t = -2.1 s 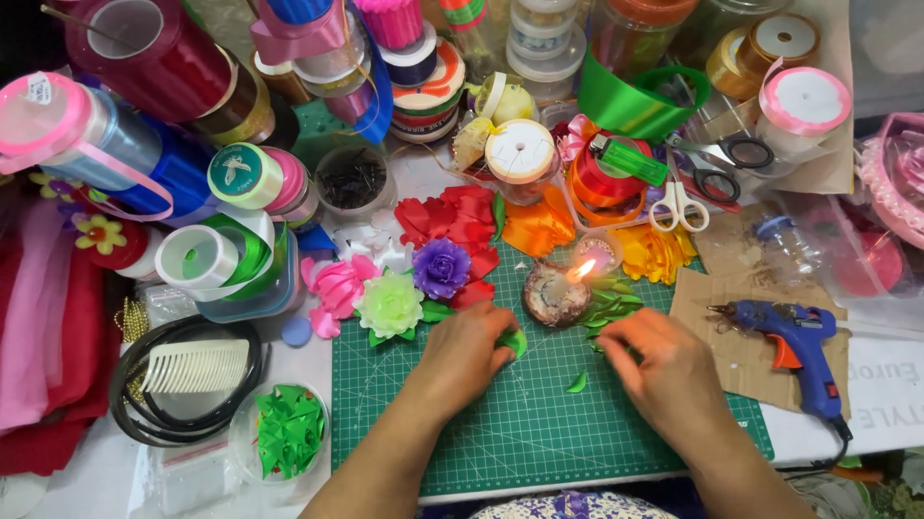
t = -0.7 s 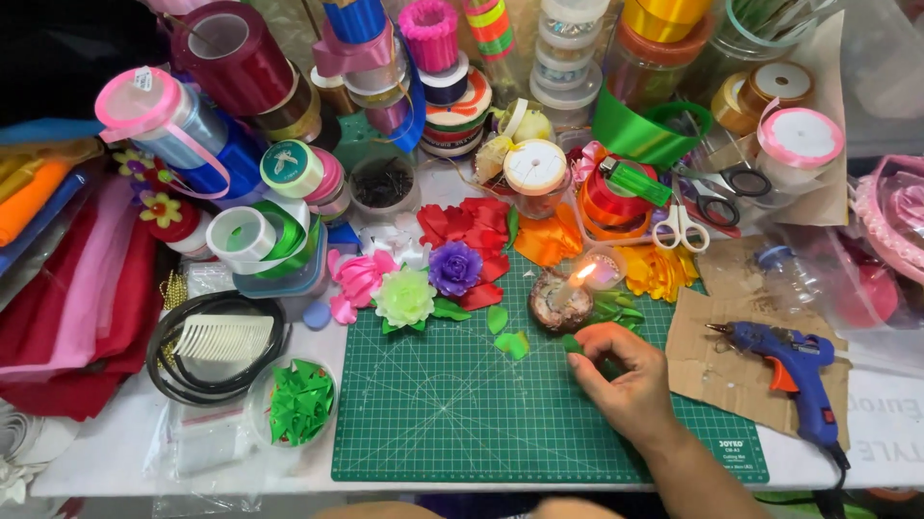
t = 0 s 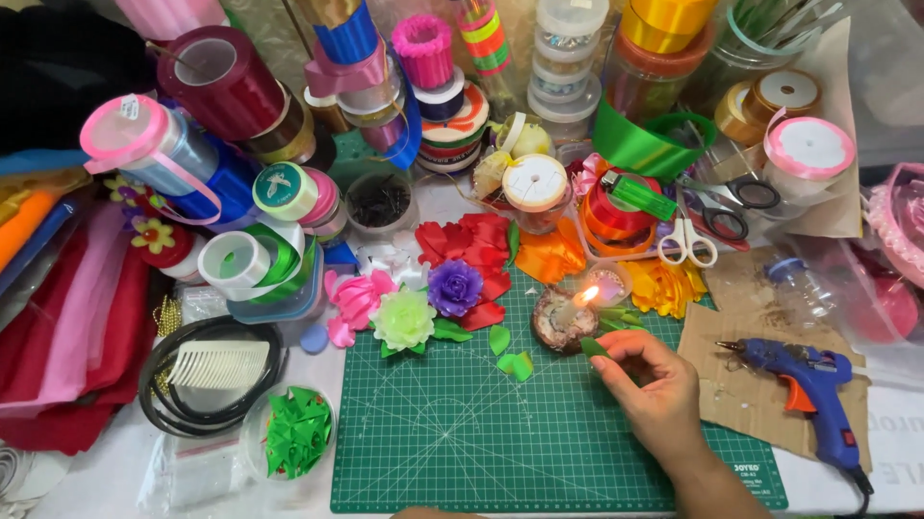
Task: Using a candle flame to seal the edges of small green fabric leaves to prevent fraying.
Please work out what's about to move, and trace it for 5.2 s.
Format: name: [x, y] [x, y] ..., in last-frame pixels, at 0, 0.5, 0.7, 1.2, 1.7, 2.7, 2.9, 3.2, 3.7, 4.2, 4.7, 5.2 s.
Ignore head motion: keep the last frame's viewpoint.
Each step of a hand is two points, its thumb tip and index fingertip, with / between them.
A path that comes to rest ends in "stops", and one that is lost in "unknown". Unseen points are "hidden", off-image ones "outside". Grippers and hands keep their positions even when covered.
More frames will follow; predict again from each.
small green fabric leaf: [592, 347] [597, 351] [613, 355] [600, 371] [589, 362] [589, 363] [591, 362] [593, 361] [589, 362] [586, 360] [578, 357] [584, 362]
right hand: [599, 362]/[607, 362] [605, 360]/[607, 355] [613, 367]/[619, 362] [615, 378]/[615, 374] [597, 380]/[597, 367] [594, 375]/[601, 371] [593, 375]/[602, 370] [593, 372]/[604, 371] [590, 369]/[612, 369] [591, 371]/[607, 369] [594, 358]/[588, 361] [595, 354]/[588, 353]

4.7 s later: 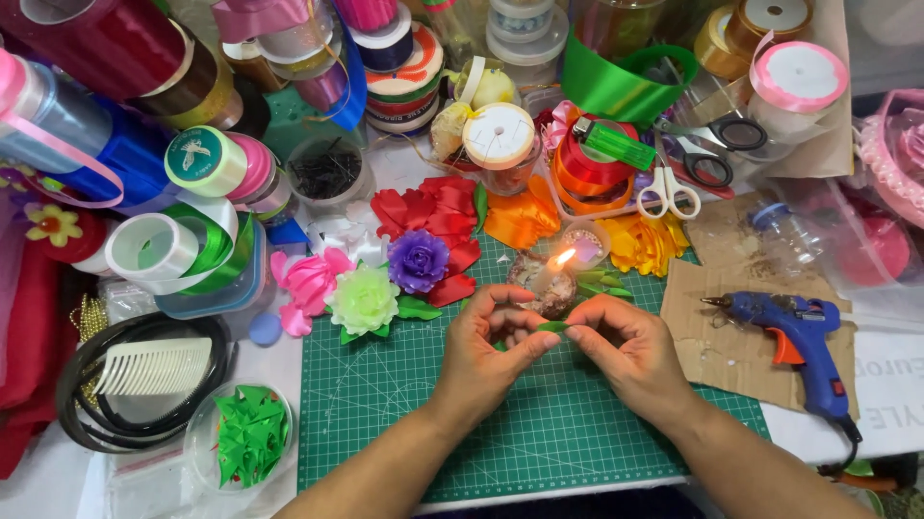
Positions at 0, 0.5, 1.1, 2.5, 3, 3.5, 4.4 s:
small green fabric leaf: [552, 327] [558, 332] [563, 320] [588, 255] [583, 258] [575, 267] [539, 299]
left hand: [556, 336]/[531, 302] [550, 340]/[538, 304] [550, 330]/[534, 300] [488, 297]/[466, 265] [490, 296]/[468, 265] [489, 297]/[469, 264] [518, 311]/[489, 266]
right hand: [568, 327]/[563, 331] [569, 323]/[562, 323] [564, 330]/[561, 327] [580, 255]/[587, 274] [578, 261]/[583, 276] [569, 268]/[576, 288] [536, 304]/[549, 323]

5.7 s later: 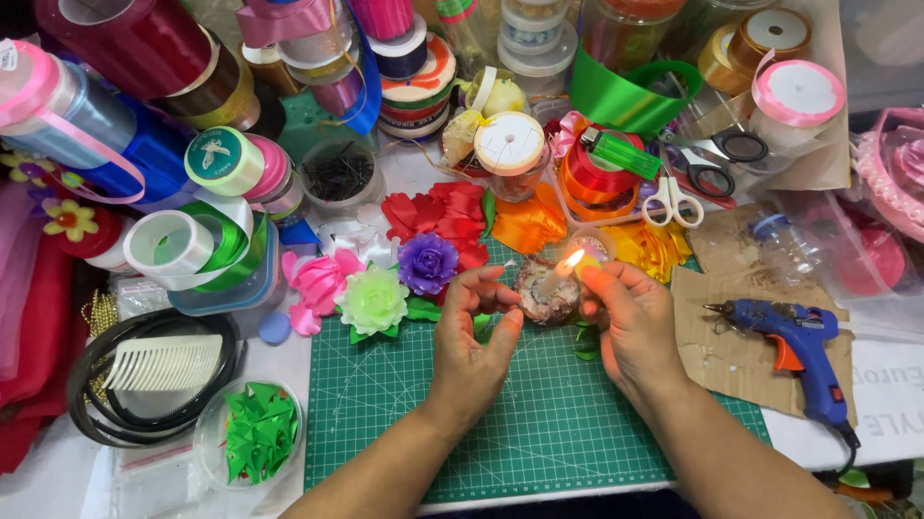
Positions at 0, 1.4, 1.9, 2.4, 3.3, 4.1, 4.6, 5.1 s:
small green fabric leaf: [588, 265] [553, 316] [545, 313] [594, 273] [587, 261] [565, 288] [536, 319] [539, 315]
left hand: [516, 313]/[501, 270] [537, 330]/[526, 286] [533, 323]/[522, 287] [534, 323]/[514, 278] [533, 325]/[515, 279] [532, 323]/[514, 278] stops
right hand: [585, 270]/[585, 279] [546, 319]/[550, 326] [544, 323]/[546, 327] [592, 278]/[592, 287] [585, 267]/[588, 277] [561, 289]/[562, 302] [534, 328]/[536, 330] [544, 325]/[544, 329]

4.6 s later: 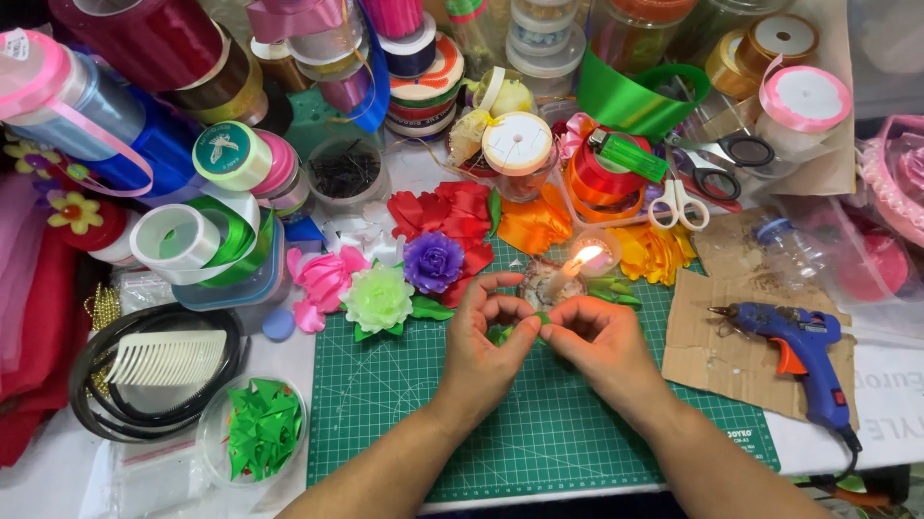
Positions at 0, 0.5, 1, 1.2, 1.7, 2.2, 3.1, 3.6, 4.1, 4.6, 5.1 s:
small green fabric leaf: [543, 319] [545, 315] [590, 288] [601, 274] [589, 274] [549, 310] [536, 320] [537, 322] [545, 321] [548, 327] [544, 329]
right hand: [541, 328]/[542, 330] [550, 325]/[550, 329] [591, 291]/[592, 306] [601, 279]/[603, 293] [590, 277]/[594, 297] [549, 316]/[552, 330] [550, 330]/[546, 319] [549, 337]/[541, 319] [558, 323]/[548, 322] [557, 317]/[549, 331] [551, 325]/[548, 335]

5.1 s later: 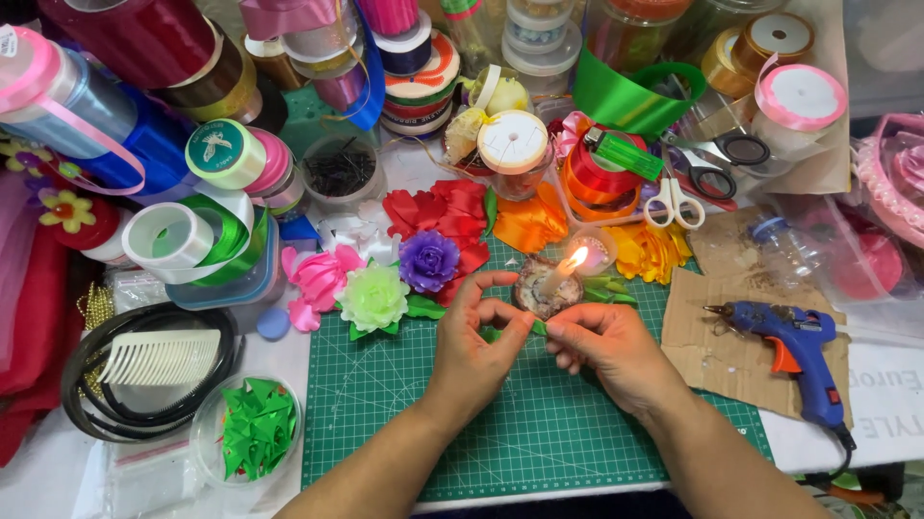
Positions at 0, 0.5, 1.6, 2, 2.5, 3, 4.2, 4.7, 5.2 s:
small green fabric leaf: [540, 327] [548, 324] [543, 331] [553, 317] [549, 316] [547, 324] [549, 316] [595, 264] [592, 258]
left hand: [525, 320]/[516, 280] [542, 325]/[524, 279] [537, 335]/[528, 286] [538, 332]/[525, 280] [538, 328]/[520, 276] [540, 331]/[522, 270] [544, 330]/[514, 273] [518, 306]/[487, 259] [520, 311]/[494, 264]
right hand: [547, 324]/[544, 334] [549, 318]/[547, 337] [546, 328]/[545, 337] [546, 323]/[546, 330] [545, 324]/[548, 332] [537, 329]/[540, 340] [549, 325]/[550, 332] [595, 269]/[597, 280] [594, 260]/[594, 274]

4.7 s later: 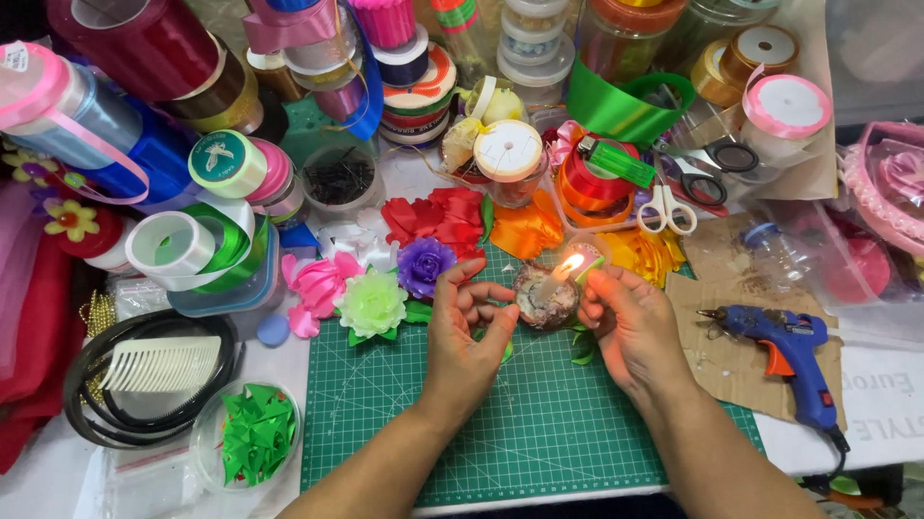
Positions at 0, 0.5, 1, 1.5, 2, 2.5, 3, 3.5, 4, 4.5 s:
small green fabric leaf: [589, 270] [586, 264] [583, 264] [576, 269] [566, 280] [549, 320] [601, 333] hidden hidden hidden
small green fabric leaf: [507, 350] [507, 350] [507, 350] [507, 350] [507, 350] [507, 350] [507, 350] [497, 342] [499, 343] [528, 341]
left hand: [513, 311]/[483, 265] [516, 316]/[490, 269] [517, 320]/[497, 272] [517, 321]/[497, 272] [517, 320]/[498, 271] [505, 306]/[490, 266] [498, 351]/[496, 325] [501, 355]/[496, 333] [503, 354]/[500, 342] [530, 350]/[528, 330]
right hand: [589, 274]/[591, 285] [587, 265]/[589, 279] [584, 269]/[586, 278] [579, 274]/[580, 285] [570, 280]/[573, 297] [555, 319]/[560, 330] [608, 334]/[610, 338] [606, 317]/[607, 324] [599, 324]/[585, 318] [573, 327]/[558, 320]

